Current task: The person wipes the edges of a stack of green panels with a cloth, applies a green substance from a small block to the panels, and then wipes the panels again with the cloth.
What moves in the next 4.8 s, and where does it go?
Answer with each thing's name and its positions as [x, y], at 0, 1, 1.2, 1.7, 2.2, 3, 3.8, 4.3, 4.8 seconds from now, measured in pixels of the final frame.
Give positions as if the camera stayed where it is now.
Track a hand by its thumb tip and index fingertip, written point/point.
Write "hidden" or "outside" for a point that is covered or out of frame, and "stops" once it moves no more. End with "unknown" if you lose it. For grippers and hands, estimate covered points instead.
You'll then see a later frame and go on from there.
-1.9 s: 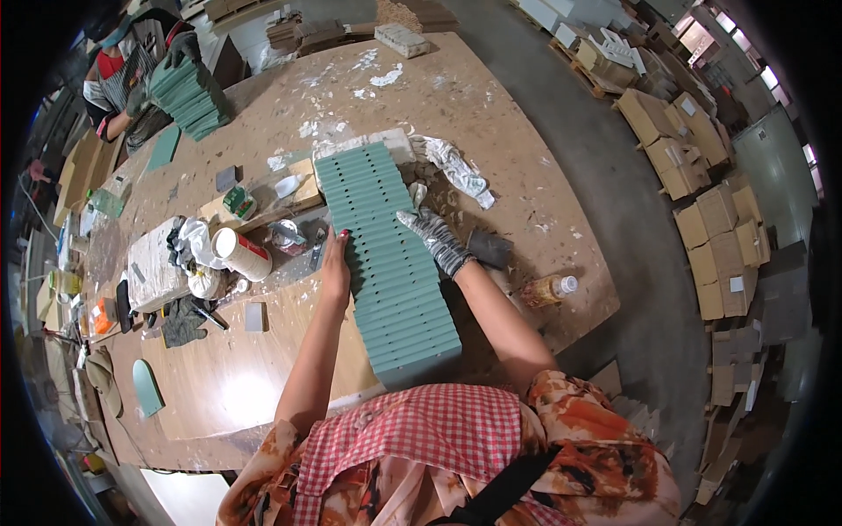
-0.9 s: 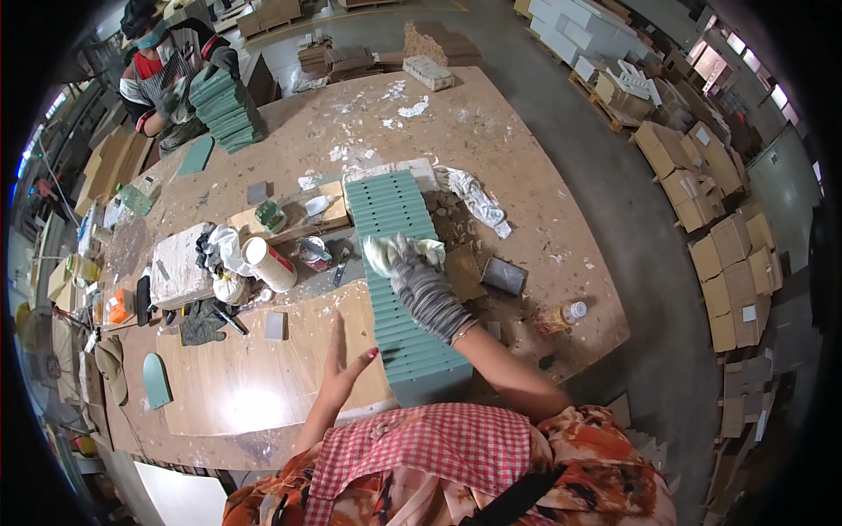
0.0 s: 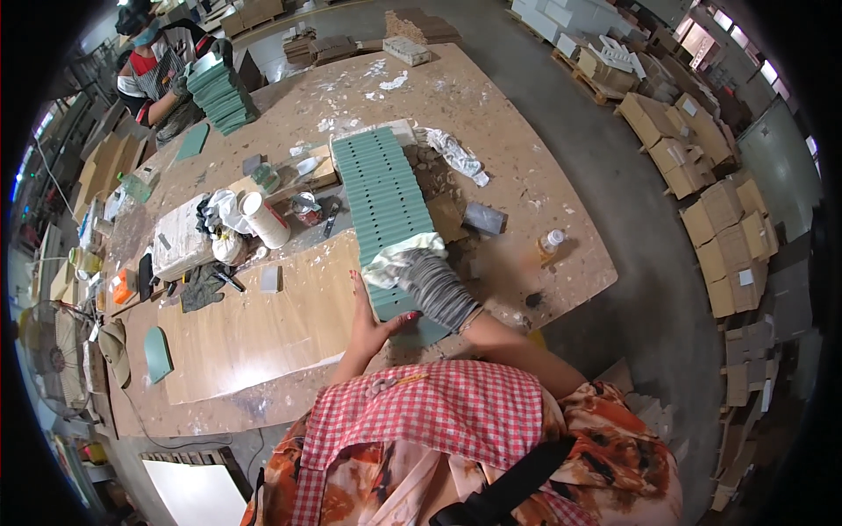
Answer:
green-stained white cloth: [397, 259] [515, 174] [756, 193] [603, 227] [551, 181] [586, 188] [456, 225] [435, 234] [444, 234]
left hand: [406, 318]/[363, 278] [355, 271]/[352, 286] [357, 267]/[360, 283] [366, 274]/[368, 285] [306, 280]/[323, 284] [384, 304]/[345, 268] [403, 311]/[361, 268] [380, 259]/[357, 245] [376, 264]/[354, 245]
right hand: [404, 275]/[398, 261] [515, 193]/[522, 179] [752, 210]/[754, 196] [619, 235]/[623, 222] [556, 182]/[554, 178] [579, 213]/[592, 199] [463, 229]/[459, 221] [438, 238]/[428, 232] [444, 238]/[430, 224]

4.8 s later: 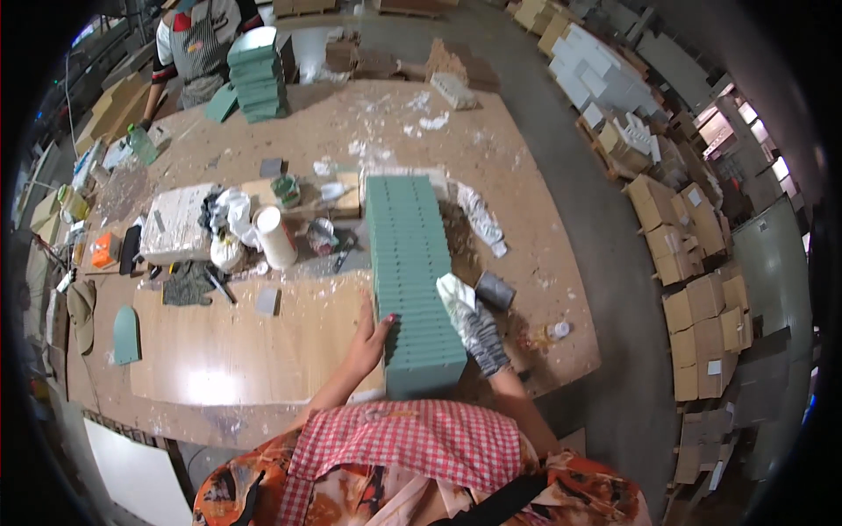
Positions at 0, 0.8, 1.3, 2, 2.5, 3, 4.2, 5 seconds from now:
green-stained white cloth: [455, 297] [365, 345] [331, 319] [331, 333] stops
small green and grey block: hidden hidden hidden [444, 283] [343, 299] [314, 303] [288, 259] [290, 254]
thin metal scraper blade: hidden hidden hidden hidden hidden hidden [311, 172] [308, 243]
left hand: [387, 316]/[365, 290] [365, 368]/[364, 325] [318, 340]/[312, 314] [322, 352]/[318, 334] [350, 322]/[337, 296] [318, 325]/[310, 302] [293, 279]/[278, 257] [296, 273]/[282, 246]
right hand: [456, 303]/[445, 285] [366, 363]/[356, 339] [488, 323]/[497, 312] [458, 288]/[451, 263] [369, 302]/[362, 280] [311, 185]/[306, 185] [326, 164]/[321, 168] [339, 252]/[332, 237]

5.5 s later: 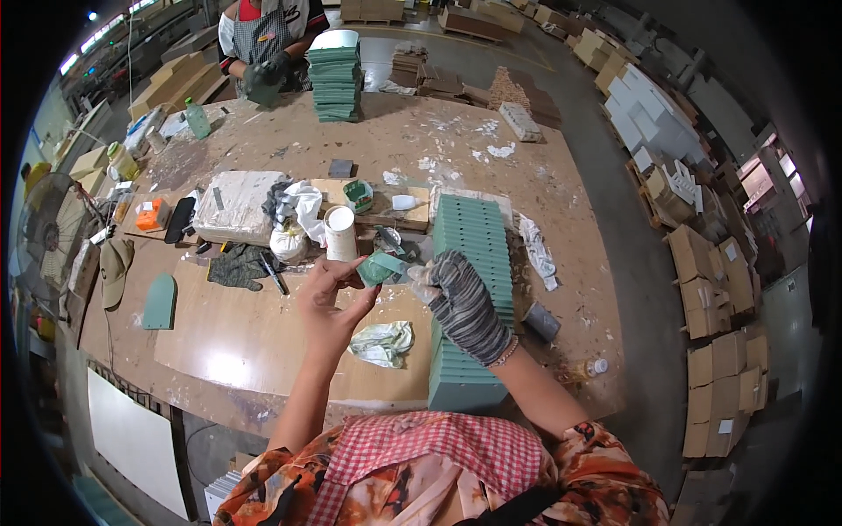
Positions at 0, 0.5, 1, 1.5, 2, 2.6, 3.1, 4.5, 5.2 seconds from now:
small green and grey block: [375, 270] [389, 283] [398, 295] [400, 303] [397, 303] [369, 305] [367, 307] [350, 268] [348, 269]
thin metal scraper blade: [396, 266] [412, 296] [418, 301] [432, 293] [419, 302] [406, 271] [366, 192] [377, 219] [375, 275]
left hand: [374, 290]/[364, 261] [387, 302]/[378, 277] [394, 313]/[385, 287] [394, 322]/[387, 296] [390, 322]/[385, 297] [363, 320]/[359, 303] [363, 323]/[358, 307] [349, 284]/[340, 264] [347, 286]/[338, 265]
right hand: [422, 289]/[423, 280] [435, 315]/[433, 309] [444, 305]/[443, 303] [455, 292]/[452, 292] [437, 318]/[437, 314] [429, 281]/[429, 279] [367, 184]/[374, 187] [398, 211]/[391, 216] [398, 294]/[392, 281]

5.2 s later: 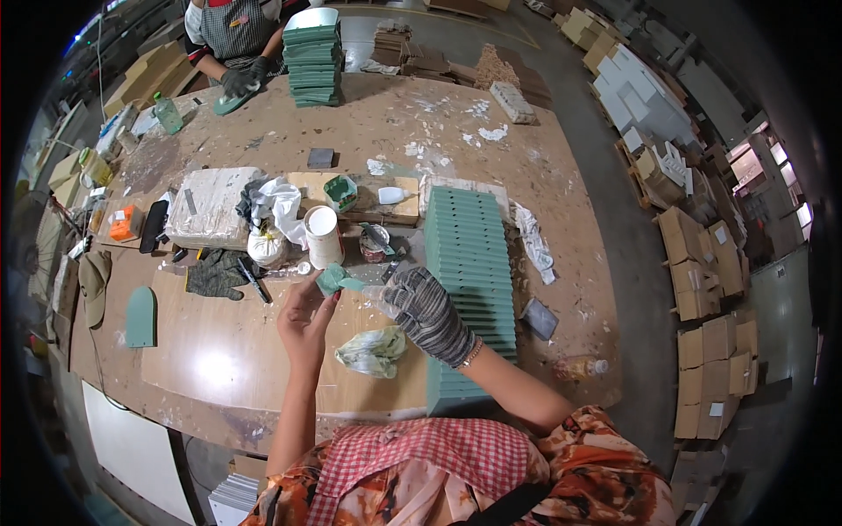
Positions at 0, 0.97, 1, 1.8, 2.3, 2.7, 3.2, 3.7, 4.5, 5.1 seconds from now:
stack of green panels: [470, 289] [470, 289] [470, 289] [470, 289] [470, 289] [470, 289] [470, 289] [470, 289] [470, 289] [460, 307]
small green and grey block: [330, 279] [353, 294] [354, 295] [348, 296] [335, 296] [309, 288] [310, 297] [375, 325] [553, 294] [507, 266]
thin metal scraper blade: [360, 285] [390, 289] [389, 290] [381, 306] [359, 307] [345, 186] [346, 178] hidden hidden hidden
left hand: [330, 298]/[319, 275] [347, 317]/[340, 287] [348, 318]/[343, 287] [345, 317]/[339, 294] [331, 313]/[325, 296] [306, 305]/[300, 290] [306, 315]/[301, 301] [370, 347]/[364, 329] [411, 327]/[399, 291] [430, 272]/[416, 254]
right hand: [387, 305]/[380, 291] [408, 295]/[406, 288] [413, 290]/[410, 284] [406, 326]/[399, 313] [384, 330]/[376, 316] [349, 183]/[350, 177] [356, 180]/[353, 172] [401, 367]/[394, 338] [556, 306]/[538, 288] [505, 274]/[488, 266]

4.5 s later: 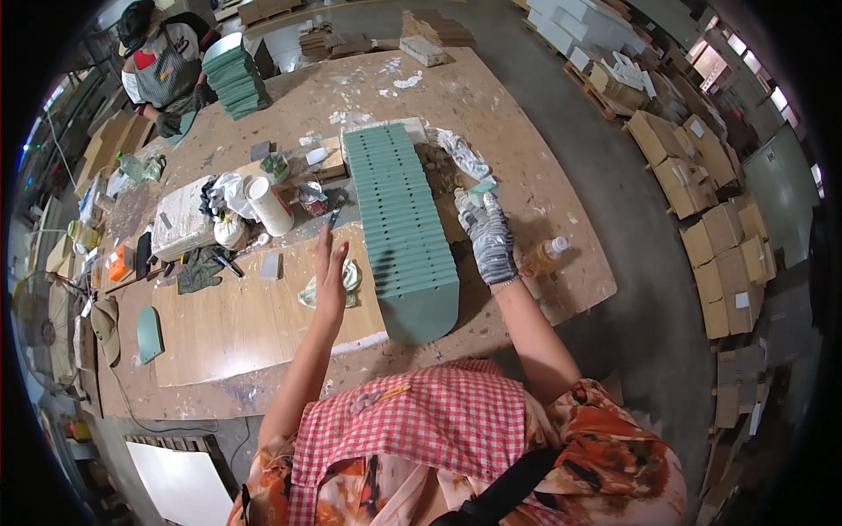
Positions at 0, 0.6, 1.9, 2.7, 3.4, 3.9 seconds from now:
small green and grey block: [482, 192] [433, 184] [453, 244] [398, 306] [409, 298] [463, 283]
left hand: [338, 250]/[327, 227] [360, 209]/[348, 200] [406, 313]/[362, 276] [411, 325]/[369, 281] [405, 328]/[371, 291] [405, 327]/[370, 288]
right hand: [488, 202]/[465, 192] [433, 191]/[418, 190] [455, 257]/[446, 245] [395, 320]/[404, 294] [406, 309]/[416, 287] [455, 293]/[470, 278]

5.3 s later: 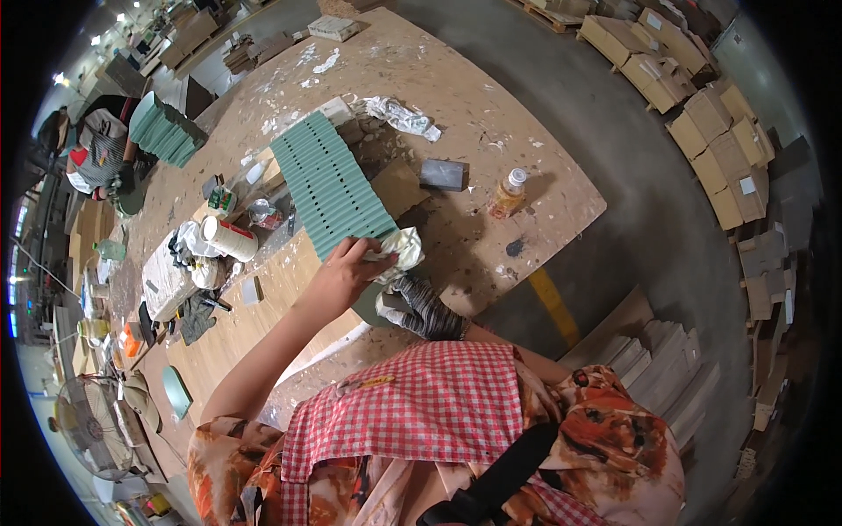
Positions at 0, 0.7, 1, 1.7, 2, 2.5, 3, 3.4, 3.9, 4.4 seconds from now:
stack of green panels: [334, 204] [343, 200] [336, 203] [341, 217] [346, 220] [346, 220] [346, 220] [346, 220] [346, 220] [357, 214]
green-stained white cloth: [400, 252] [415, 249] [419, 250] [340, 284] [289, 292] [298, 285] [305, 282] [313, 267] [439, 227] [431, 241]
small green and grey block: [392, 301] [399, 303] [394, 306] [385, 308] [386, 308] [445, 233] [429, 207] hidden hidden hidden
left hand: [371, 278]/[397, 261] [384, 269]/[416, 253] [393, 266]/[421, 250] [319, 309]/[340, 289] [281, 315]/[291, 293] [311, 306]/[312, 286] [314, 307]/[296, 286] [313, 303]/[293, 281] [360, 312]/[310, 284] [387, 299]/[362, 274]
right hand: [389, 318]/[387, 288] [395, 315]/[391, 284] [390, 318]/[384, 290] [381, 321]/[380, 299] [382, 316]/[381, 296] [448, 240]/[448, 228] [427, 212]/[431, 194] [366, 244]/[359, 205] [463, 233]/[456, 224] [435, 254]/[429, 251]

